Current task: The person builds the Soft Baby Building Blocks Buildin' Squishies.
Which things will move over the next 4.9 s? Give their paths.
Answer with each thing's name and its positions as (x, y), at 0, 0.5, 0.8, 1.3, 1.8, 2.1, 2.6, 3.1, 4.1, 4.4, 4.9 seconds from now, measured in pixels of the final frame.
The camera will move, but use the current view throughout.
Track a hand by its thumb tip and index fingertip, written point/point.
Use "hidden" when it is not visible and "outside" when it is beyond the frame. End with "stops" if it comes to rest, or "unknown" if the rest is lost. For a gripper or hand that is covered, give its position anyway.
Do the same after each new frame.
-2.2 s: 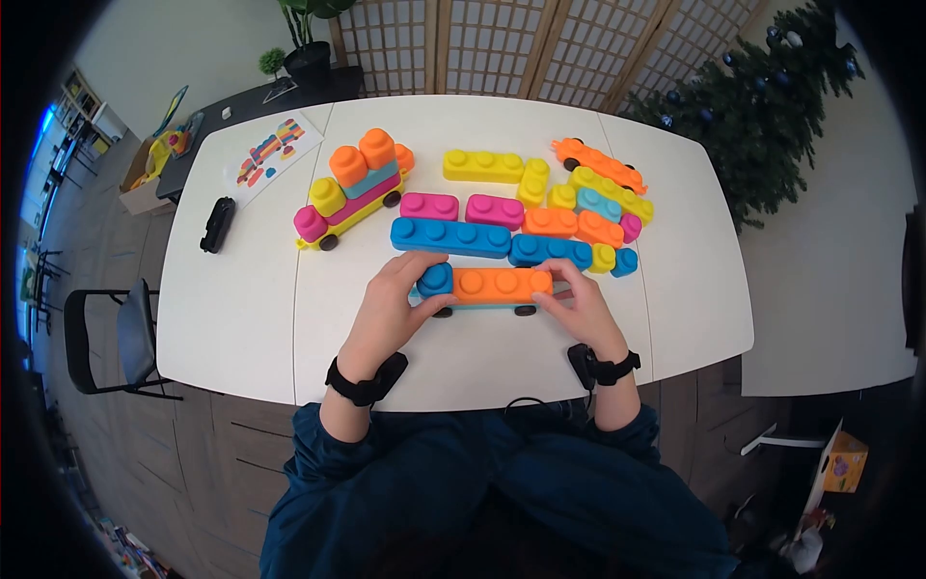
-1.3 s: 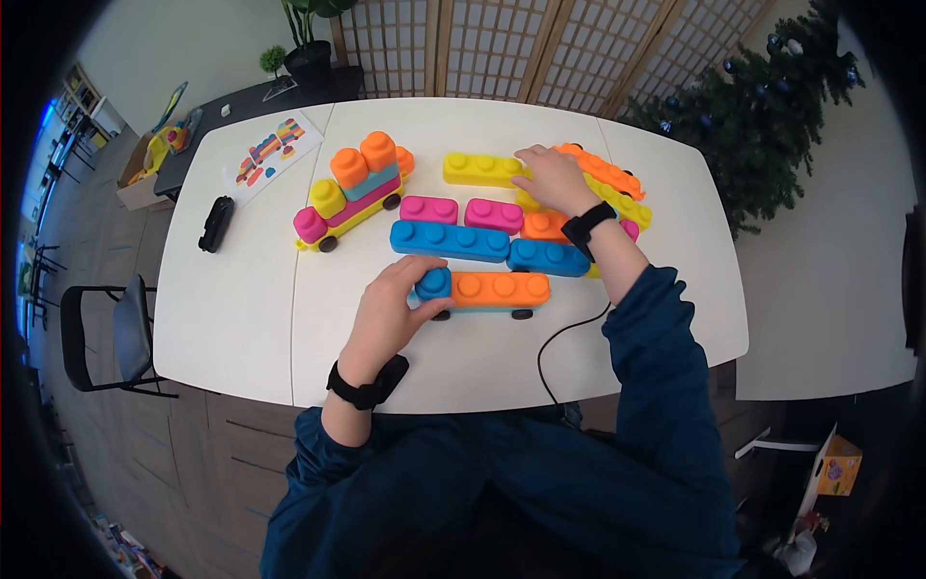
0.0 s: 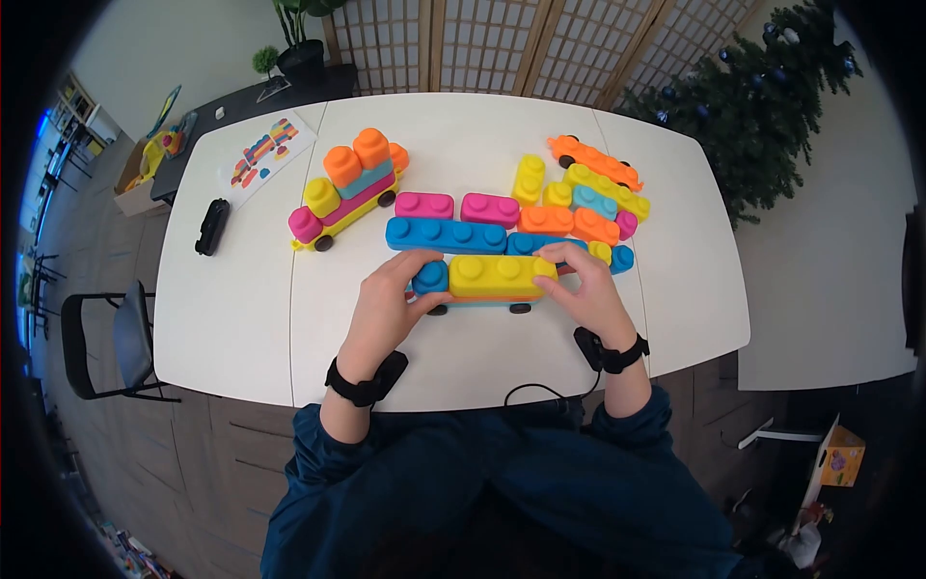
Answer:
pink two-stud block: (424, 206) (424, 206) (424, 206) (424, 206) (424, 206) (426, 206) (426, 196) (446, 265) stops
left hand: (445, 292)/(439, 254) (441, 292)/(440, 254) (448, 292)/(448, 254) (446, 291)/(446, 253) (414, 223)/(411, 204) (410, 204)/(404, 188) (407, 203)/(399, 183) (430, 273)/(422, 245) (441, 283)/(429, 243) stops
right hand: (536, 277)/(545, 256) (528, 285)/(540, 261) (529, 284)/(542, 260) (531, 284)/(542, 258) (531, 283)/(542, 258) (530, 283)/(541, 259) (529, 284)/(540, 259) (528, 284)/(539, 257) (528, 283)/(538, 255) (529, 284)/(538, 257) (516, 213)/(520, 197)

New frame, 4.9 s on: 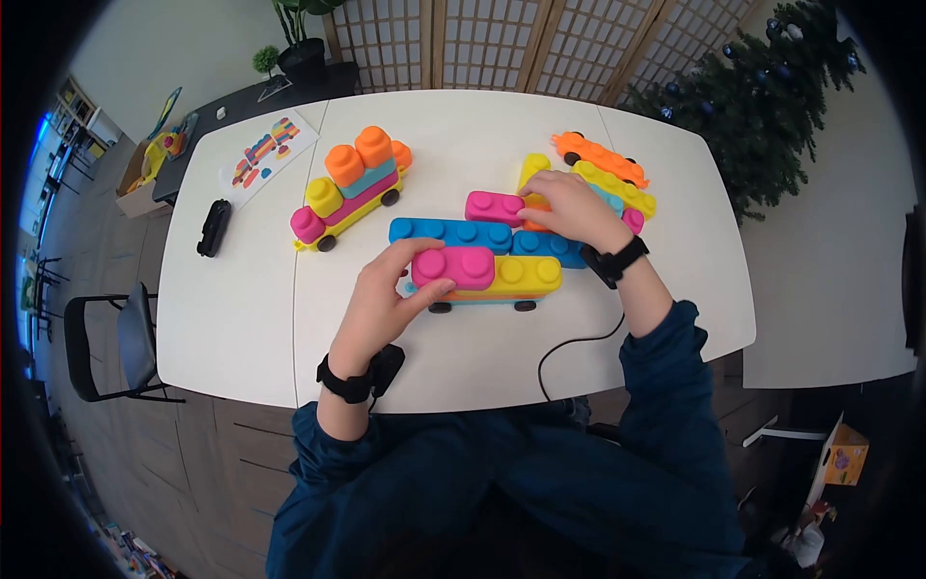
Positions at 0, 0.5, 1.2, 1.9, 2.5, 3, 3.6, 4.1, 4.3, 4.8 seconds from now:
pink two-stud block: (495, 207) (519, 188) (533, 262) (528, 264) (526, 264) (521, 281) stops
blue four-stud block: (450, 233) (450, 233) (450, 233) (450, 233) (462, 199) (486, 249) stops
orange single-stud block: (402, 155) (402, 155) (402, 155) (402, 155) (402, 155) (402, 155) (402, 155) (402, 155) (402, 155) (423, 144)
left hand: (448, 280)/(438, 244) (448, 280)/(437, 243) (448, 275)/(436, 239) (401, 242)/(408, 208) (410, 241)/(402, 186) (437, 279)/(426, 219) (434, 280)/(425, 223) (438, 285)/(427, 224) (438, 286)/(427, 225) (431, 146)/(421, 120)
right hand: (523, 210)/(526, 193) (540, 199)/(544, 180) (550, 270)/(557, 242) (540, 271)/(545, 240) (544, 265)/(553, 227) (551, 264)/(563, 216) (549, 271)/(557, 224) stops

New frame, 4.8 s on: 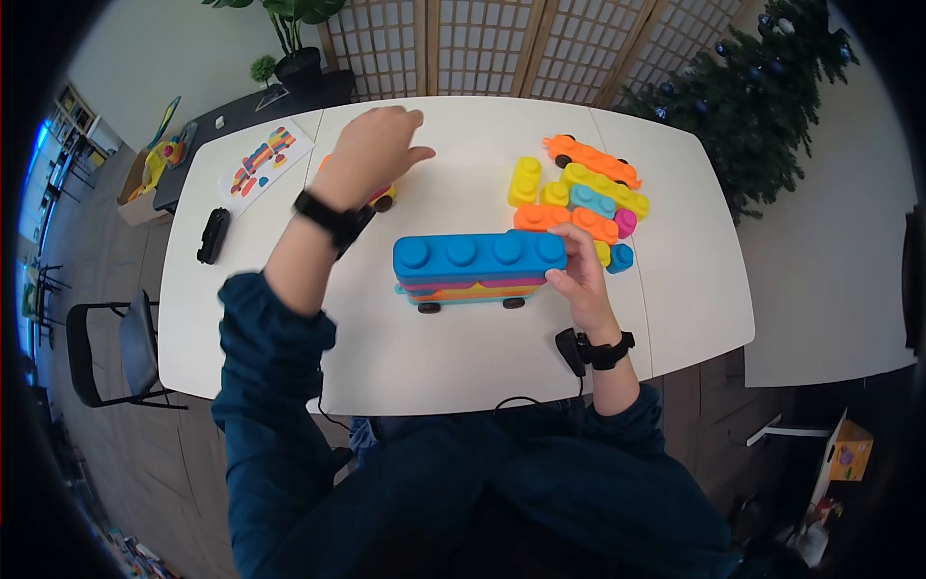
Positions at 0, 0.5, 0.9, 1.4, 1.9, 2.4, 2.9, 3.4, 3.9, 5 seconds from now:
teal wheeled base with orange and blue blocks: (470, 298) (470, 298) (470, 298) (470, 298) (470, 298) (465, 300) (464, 299) (467, 188) (451, 158) (460, 169)
yellow three-stud block: (489, 289) (489, 289) (489, 289) (489, 289) (489, 289) (486, 290) (485, 290) (490, 170) (467, 144) (477, 154)
pink two-stud block: (440, 287) (440, 287) (440, 287) (440, 287) (440, 287) (438, 284) (436, 283) (427, 152) (427, 131) (433, 140)
pink two-stud block: (512, 281) (512, 281) (512, 281) (512, 281) (512, 281) (510, 283) (509, 282) (517, 154) (488, 132) (496, 140)
blue four-stud block: (480, 255) (484, 256) (484, 256) (483, 256) (483, 257) (476, 260) (475, 257) (473, 117) (459, 105) (466, 113)
orange single-stud block: (415, 150) (434, 139) (448, 132) (412, 228) (413, 249) (406, 246) (406, 244) (389, 91) (403, 89) (415, 97)
left hand: (422, 152)/(411, 127) (402, 147)/(398, 148) (439, 141)/(442, 114) (400, 251)/(415, 196) (408, 275)/(418, 217) (416, 281)/(407, 216) (411, 287)/(400, 217) (401, 154)/(381, 105) (407, 129)/(390, 100) (343, 168)/(346, 148)
right hand: (542, 271)/(549, 225) (544, 274)/(552, 228) (543, 274)/(552, 228) (543, 271)/(552, 225) (543, 271)/(551, 225) (533, 291)/(537, 245) (521, 297)/(524, 264) (530, 192)/(540, 157) (499, 159)/(503, 134) (509, 170)/(511, 144)

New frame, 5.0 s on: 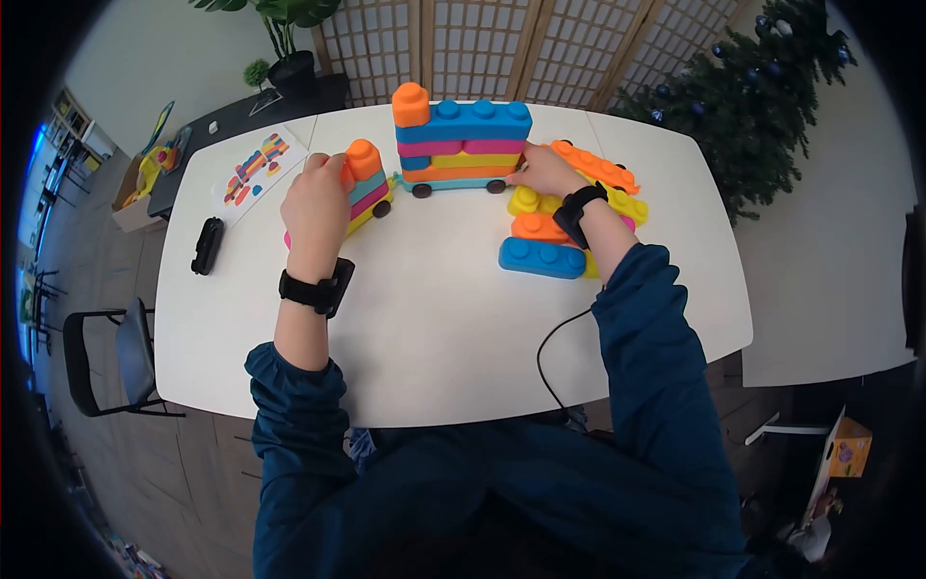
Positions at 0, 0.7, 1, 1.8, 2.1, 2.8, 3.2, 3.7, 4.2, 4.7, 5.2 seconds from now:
orange wheeled base: (595, 166) (590, 165) (596, 151) (472, 303) (473, 304) (477, 301) (477, 301) (472, 316) (478, 317) (473, 317) (468, 317)
blue three-stud block: (543, 258) (543, 258) (543, 258) (543, 258) (543, 258) (541, 259) (517, 249) (461, 295) (468, 296) (462, 298) (458, 297)
left hand: (339, 177)/(342, 156) (415, 246)/(407, 209) (413, 260)/(404, 219) (424, 335)/(411, 254) (429, 328)/(430, 275) (429, 324)/(424, 283) (430, 313)/(416, 258) (431, 317)/(420, 273) (435, 315)/(427, 275) (429, 315)/(426, 277) (425, 313)/(420, 275)
right hand: (506, 176)/(508, 150) (597, 174)/(595, 153) (606, 166)/(603, 141) (502, 311)/(481, 276) (491, 314)/(476, 282) (570, 268)/(577, 250) (554, 264)/(565, 244) (498, 298)/(504, 275) (504, 301)/(512, 278) (496, 303)/(505, 280) (491, 303)/(501, 278)

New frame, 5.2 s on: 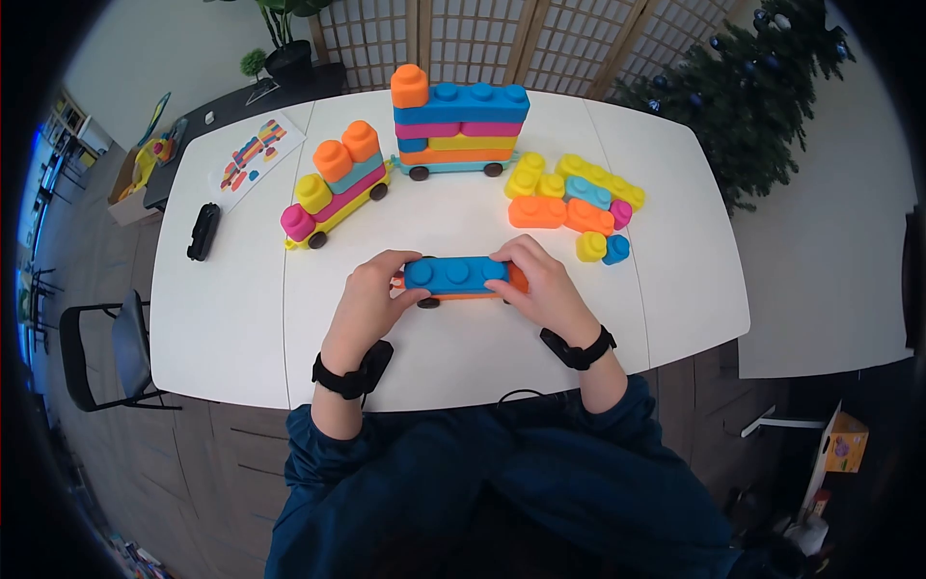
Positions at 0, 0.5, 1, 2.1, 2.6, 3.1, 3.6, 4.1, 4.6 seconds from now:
yellow single-stud block: (551, 185) (551, 185) (551, 182) (525, 271) (526, 272) (528, 271) (527, 277) (524, 280) (521, 283)
orange two-stud block: (537, 211) (537, 211) (537, 211) (537, 211) (537, 211) (537, 213) (485, 235) (441, 268) (441, 269)
left hand: (423, 291)/(418, 254) (423, 290)/(418, 252) (422, 290)/(419, 253) (424, 291)/(421, 252) (425, 289)/(422, 254) (426, 288)/(418, 250) (428, 289)/(409, 233) (421, 283)/(414, 242) (427, 281)/(418, 239)
right hand: (489, 281)/(499, 256) (556, 192)/(563, 173) (557, 182)/(560, 170) (525, 277)/(530, 253) (525, 277)/(529, 250) (558, 214)/(563, 192) (510, 237)/(521, 215) (459, 272)/(468, 250) (494, 248)/(501, 220)

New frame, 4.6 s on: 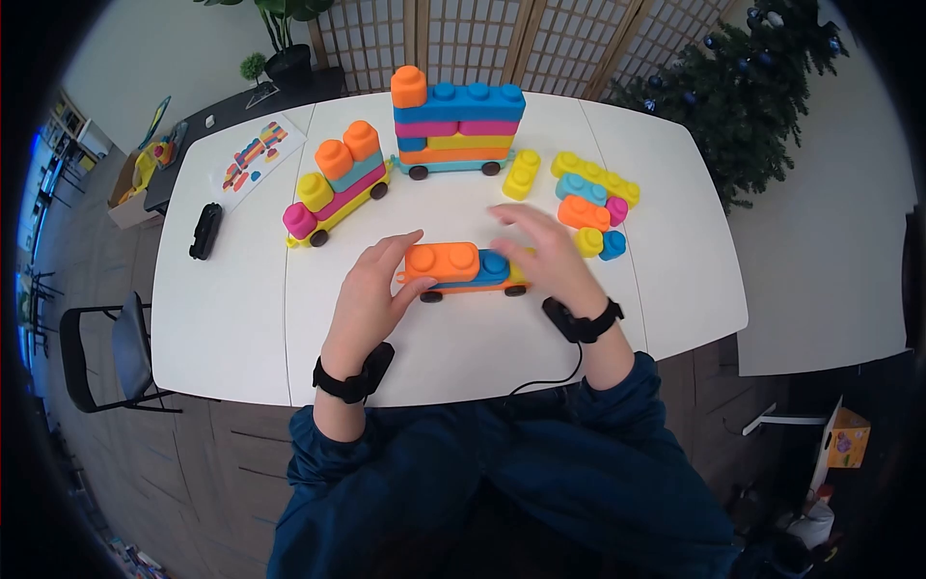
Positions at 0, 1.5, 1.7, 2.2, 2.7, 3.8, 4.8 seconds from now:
orange two-stud block: (584, 214) (515, 257) (512, 257) (511, 257) (511, 259) (503, 256) (501, 260)
yellow two-stud block: (521, 175) (521, 175) (521, 175) (521, 175) (521, 175) (521, 175) (449, 218)
left hand: (427, 274)/(418, 233) (426, 276)/(417, 241) (426, 277)/(417, 240) (428, 276)/(417, 241) (426, 276)/(415, 240) (421, 273)/(408, 237) (417, 264)/(393, 209)
right hand: (492, 241)/(499, 214) (522, 259)/(523, 235) (514, 262)/(512, 237) (510, 262)/(509, 237) (510, 258)/(509, 235) (525, 203)/(535, 183) (495, 226)/(473, 205)

